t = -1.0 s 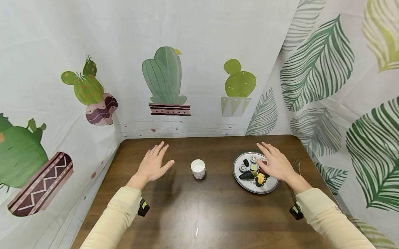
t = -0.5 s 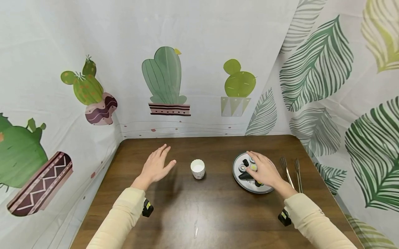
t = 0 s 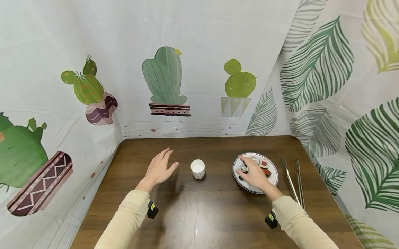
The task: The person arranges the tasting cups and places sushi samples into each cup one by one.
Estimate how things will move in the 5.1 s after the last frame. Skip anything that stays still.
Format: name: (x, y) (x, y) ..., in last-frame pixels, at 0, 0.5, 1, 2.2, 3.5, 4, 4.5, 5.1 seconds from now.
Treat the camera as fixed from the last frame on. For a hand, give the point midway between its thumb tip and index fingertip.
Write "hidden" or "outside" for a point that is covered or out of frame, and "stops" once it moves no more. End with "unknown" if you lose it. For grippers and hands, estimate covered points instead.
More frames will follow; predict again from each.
left hand: (176, 156) (177, 158) (180, 159) (185, 163) (187, 163) (187, 164) (187, 163) (191, 162)
right hand: (240, 164) (229, 166) (221, 169) (209, 171) (203, 170) stops

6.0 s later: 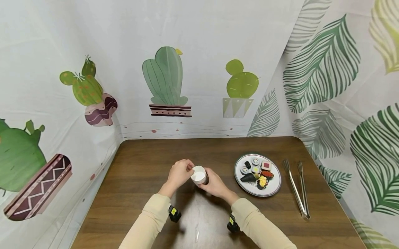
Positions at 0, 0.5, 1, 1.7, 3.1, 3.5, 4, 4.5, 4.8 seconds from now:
white paper tasting cup: (198, 174) (198, 174) (198, 175) (196, 169) (169, 161) (163, 163) (156, 165) stops
left hand: (195, 169) (195, 170) (196, 168) (193, 162) (165, 156) (157, 159) (150, 161) (149, 165) (148, 167)

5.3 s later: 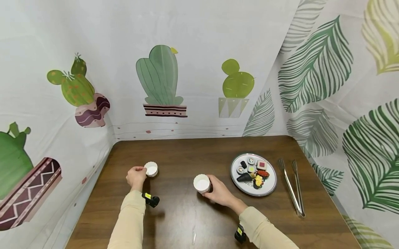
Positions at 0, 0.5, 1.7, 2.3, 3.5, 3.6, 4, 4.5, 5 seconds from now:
left hand: (144, 170) (142, 169) (153, 158) (163, 153) (193, 167) (194, 169) (197, 176) (198, 180) (196, 180)

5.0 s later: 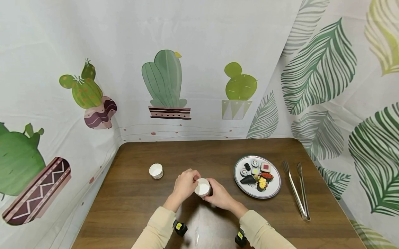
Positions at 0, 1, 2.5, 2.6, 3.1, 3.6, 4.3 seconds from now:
white paper tasting cup: (202, 187) (200, 185) (188, 168) (187, 168) (186, 168) (184, 169) (180, 171)
left hand: (200, 181) (198, 178) (186, 162) (185, 161) (183, 162) (181, 163) (177, 166)

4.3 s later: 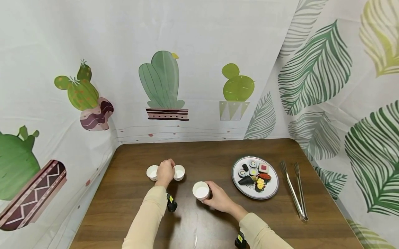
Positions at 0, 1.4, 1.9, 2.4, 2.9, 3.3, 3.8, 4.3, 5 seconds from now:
left hand: (175, 167) (172, 167) (170, 165) (171, 160) (181, 158) (187, 160) (195, 169) (201, 179) (200, 183)

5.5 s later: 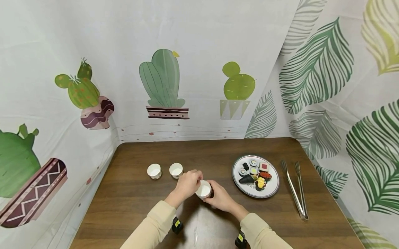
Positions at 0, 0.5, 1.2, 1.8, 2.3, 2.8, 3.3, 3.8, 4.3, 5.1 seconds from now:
white paper tasting cup: (203, 189) (203, 187) (202, 179) (200, 173) (198, 170) stops
left hand: (200, 182) (201, 179) (200, 171) (199, 166) (196, 162) (194, 162) (193, 162) stops

